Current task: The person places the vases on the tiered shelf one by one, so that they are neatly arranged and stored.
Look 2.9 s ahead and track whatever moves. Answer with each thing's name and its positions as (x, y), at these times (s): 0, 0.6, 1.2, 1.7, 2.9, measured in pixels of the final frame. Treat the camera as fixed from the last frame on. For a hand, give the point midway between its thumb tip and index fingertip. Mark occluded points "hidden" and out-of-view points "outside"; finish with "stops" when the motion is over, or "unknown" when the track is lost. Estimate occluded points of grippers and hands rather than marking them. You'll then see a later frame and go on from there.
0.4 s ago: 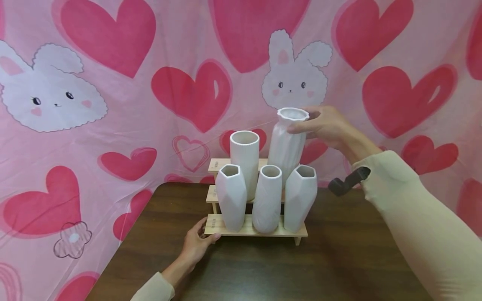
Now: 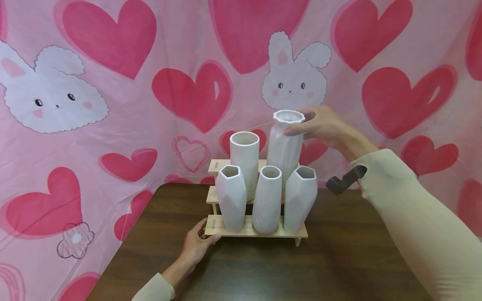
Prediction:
white ribbed vase with scalloped rim: (285, 149) (283, 158) (283, 163) (285, 164) hidden
right hand: (285, 124) (280, 136) (280, 141) (284, 144) unknown

